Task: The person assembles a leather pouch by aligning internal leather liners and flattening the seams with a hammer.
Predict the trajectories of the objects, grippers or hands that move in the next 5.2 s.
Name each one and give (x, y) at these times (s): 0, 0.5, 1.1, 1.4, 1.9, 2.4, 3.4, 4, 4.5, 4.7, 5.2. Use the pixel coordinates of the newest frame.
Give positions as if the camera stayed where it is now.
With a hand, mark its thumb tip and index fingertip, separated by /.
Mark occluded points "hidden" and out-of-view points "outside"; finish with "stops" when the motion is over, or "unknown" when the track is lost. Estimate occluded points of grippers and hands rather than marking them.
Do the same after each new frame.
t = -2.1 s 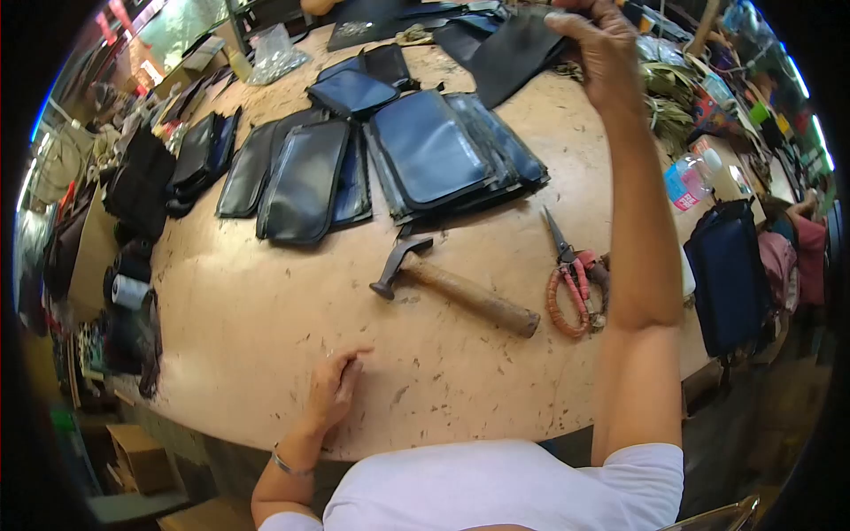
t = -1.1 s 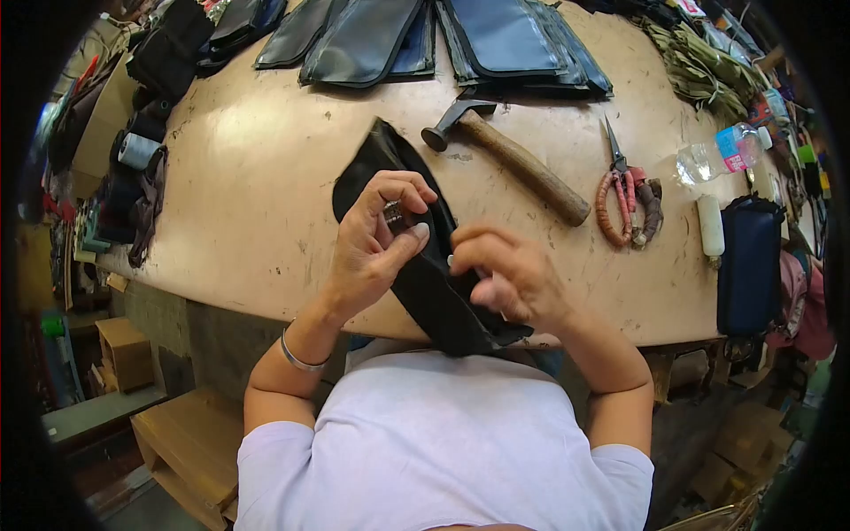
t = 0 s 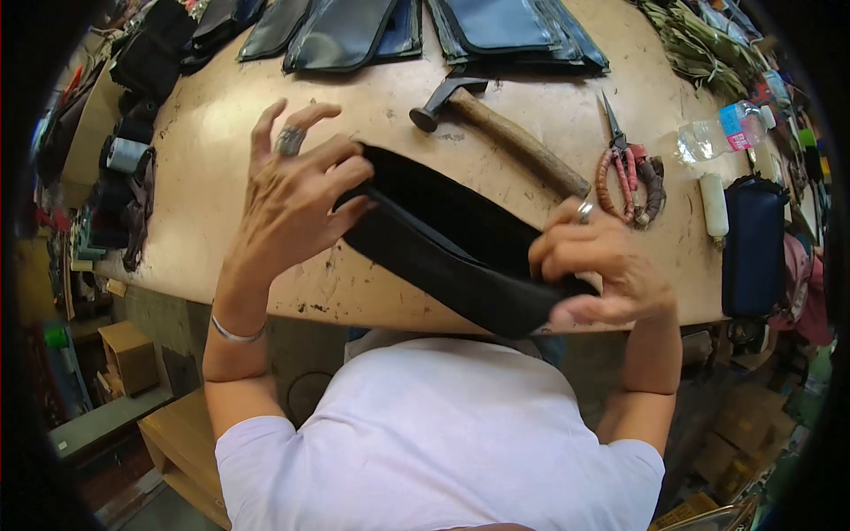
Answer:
dark navy leather zipper pouch: (452, 246) (381, 160) (426, 122) (426, 114) (417, 117) (410, 110) (405, 107) (408, 114) (404, 124) (407, 136) (410, 138)
left hand: (362, 202)/(360, 169) (360, 311)/(362, 276) (421, 221)/(453, 200) (422, 217)/(457, 198) (411, 211)/(448, 194) (447, 236)/(444, 184) (459, 200)/(463, 172) (474, 196)/(475, 166) (480, 190)/(467, 164) (468, 174)/(458, 164) (454, 205)/(437, 192)
right hand: (550, 329)/(558, 285) (447, 150)/(422, 136) (461, 262)/(465, 186) (476, 249)/(464, 186) (469, 246)/(456, 181) (454, 225)/(453, 177) (485, 189)/(503, 143) (501, 187)/(522, 149) (483, 173)/(501, 130) (483, 171)/(498, 126) (474, 207)/(455, 124)

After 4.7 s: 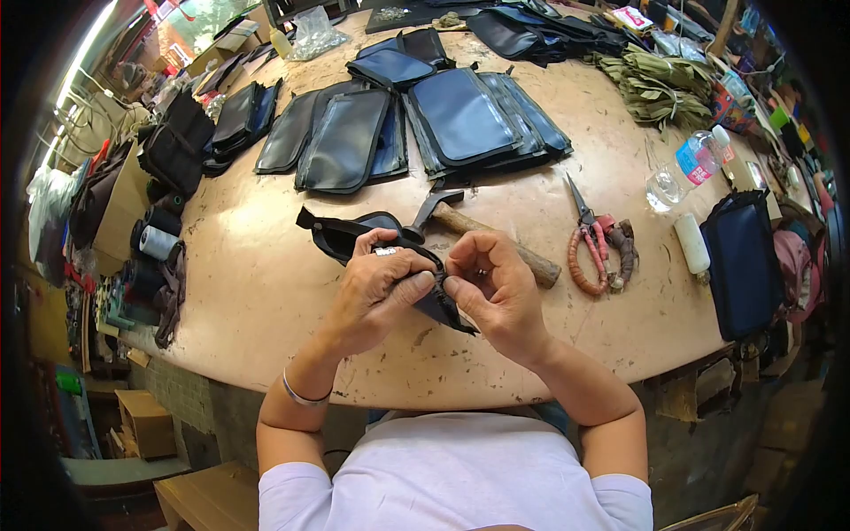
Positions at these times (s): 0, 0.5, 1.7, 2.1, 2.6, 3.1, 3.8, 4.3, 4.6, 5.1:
dark navy leather zipper pouch: (390, 265) (389, 272) (415, 320) (421, 323) (419, 336) (420, 339) (421, 343) (421, 340) (421, 341) (426, 349)
left hand: (435, 289)/(431, 280) (422, 315)/(410, 307) (405, 376)/(382, 330) (401, 369)/(394, 346) (395, 372)/(392, 351) (389, 366)/(392, 352) (400, 379)/(404, 376) (407, 395)/(395, 337) (390, 375)/(393, 346) (394, 370)/(391, 369)
right hand: (447, 284)/(454, 250) (433, 317)/(419, 257) (433, 363)/(430, 331) (440, 367)/(432, 342) (447, 369)/(428, 347) (443, 362)/(426, 350) (421, 372)/(427, 357) (429, 368)/(438, 359) (437, 364)/(448, 359) (452, 363)/(465, 355)

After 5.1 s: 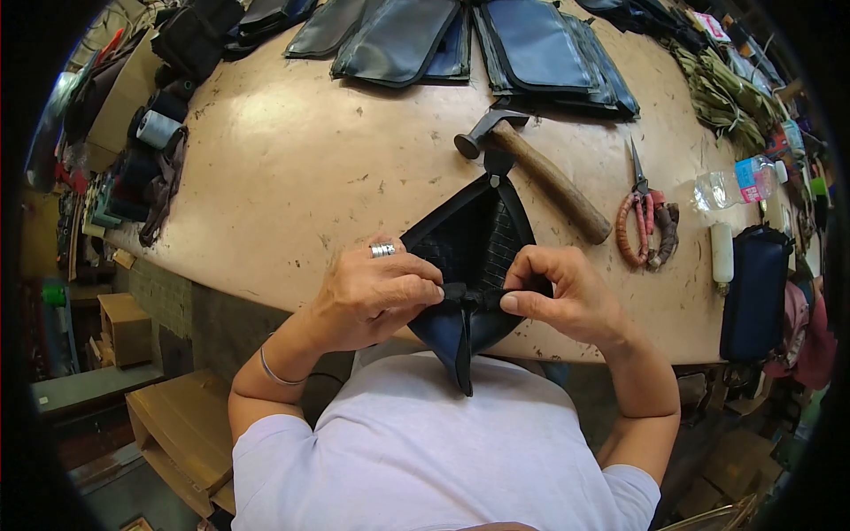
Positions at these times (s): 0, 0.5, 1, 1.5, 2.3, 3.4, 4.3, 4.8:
dark navy leather zipper pouch: (475, 279) (471, 285) (470, 288) (470, 288) (459, 279) (455, 263) (470, 276) (463, 277)
left hand: (429, 298)/(432, 297) (436, 317)/(424, 301) (432, 332)/(425, 315) (431, 331)/(423, 320) (450, 310)/(461, 316) (478, 326)/(491, 289) (465, 268)/(480, 271) (471, 266)/(481, 267)
right hand: (502, 302)/(516, 296) (501, 327)/(516, 315) (502, 328)/(513, 314) (485, 335)/(491, 321) (521, 308)/(517, 295) (510, 326)/(520, 313) (529, 281)/(528, 281) (517, 276)/(518, 278)

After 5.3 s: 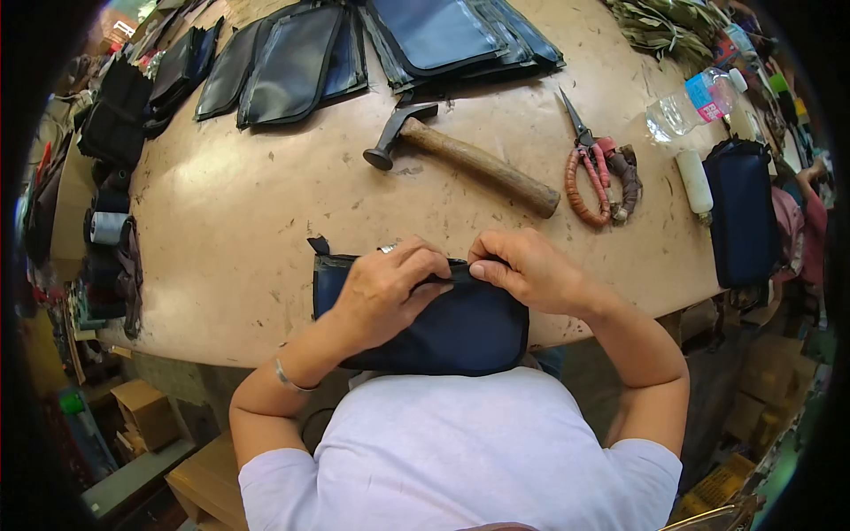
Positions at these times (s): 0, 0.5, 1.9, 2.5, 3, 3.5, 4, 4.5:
left hand: (440, 286)/(445, 269) (402, 287)/(409, 286) (420, 283)/(418, 277) (388, 290)/(393, 285) (391, 283)/(387, 282) (391, 282)/(386, 276) (368, 291)/(366, 269) (368, 286)/(356, 282)
right hand: (475, 270)/(479, 265) (486, 277)/(491, 272) (456, 274)/(464, 266) (453, 275)/(462, 267) (441, 274)/(443, 265) (426, 270)/(431, 265) (417, 273)/(425, 269) (417, 271)/(425, 266)

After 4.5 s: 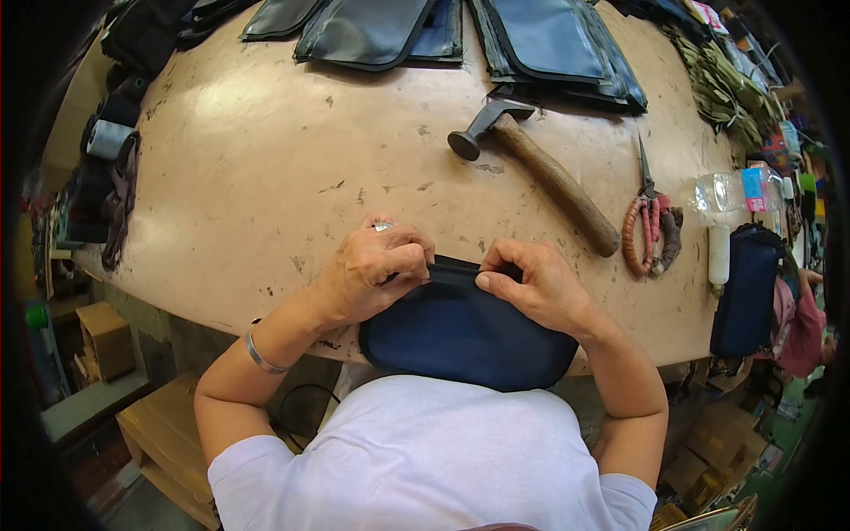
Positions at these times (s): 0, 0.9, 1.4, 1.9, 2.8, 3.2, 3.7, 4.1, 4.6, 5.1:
dark navy leather zipper pouch: (465, 324) (460, 327) (478, 328) (497, 365) (478, 355) (484, 297) (594, 298) (605, 288) (605, 298) (615, 305)
left hand: (420, 281)/(414, 277) (415, 282)/(406, 273) (411, 295)/(420, 280) (425, 397)/(448, 402) (406, 419)/(431, 377) (391, 405)/(427, 257) (542, 309)/(594, 173) (580, 308)/(609, 189) (613, 273)/(638, 222) (629, 294)/(641, 244)
right hand: (482, 280)/(489, 275) (436, 276)/(442, 268) (570, 311)/(567, 299) (587, 354)/(587, 366) (527, 359)/(528, 357) (608, 178)/(614, 161) (578, 379)/(632, 309) (622, 286)/(650, 277) (641, 283)/(653, 272) (662, 259)/(690, 183)

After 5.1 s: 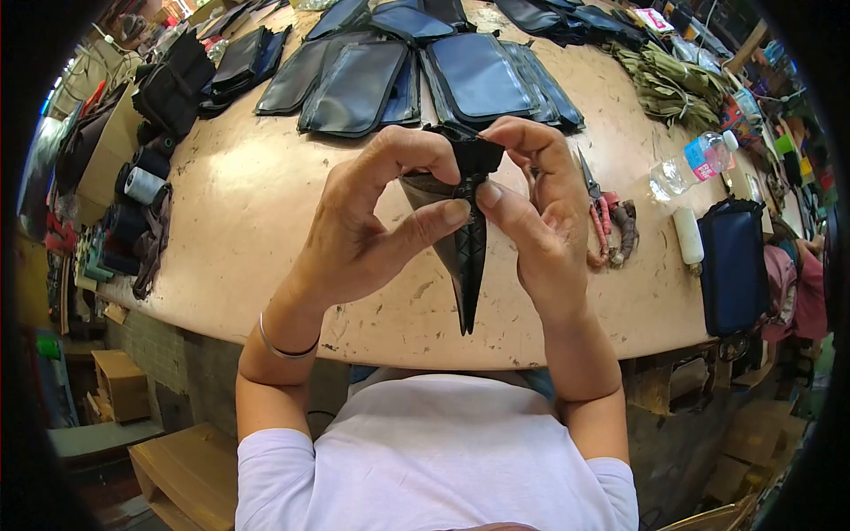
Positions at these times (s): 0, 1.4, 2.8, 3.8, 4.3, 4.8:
dark navy leather zipper pouch: (457, 219) (426, 317) stops
left hand: (465, 211)/(442, 174) (422, 343)/(419, 310) (412, 336)/(410, 318) (408, 335)/(409, 322) (414, 332)/(411, 315) (407, 346)/(408, 325)
right hand: (484, 187)/(495, 141) (454, 342)/(444, 314) (451, 337)/(439, 317) (441, 334)/(435, 324) (440, 326)/(434, 313) (443, 335)/(438, 323)

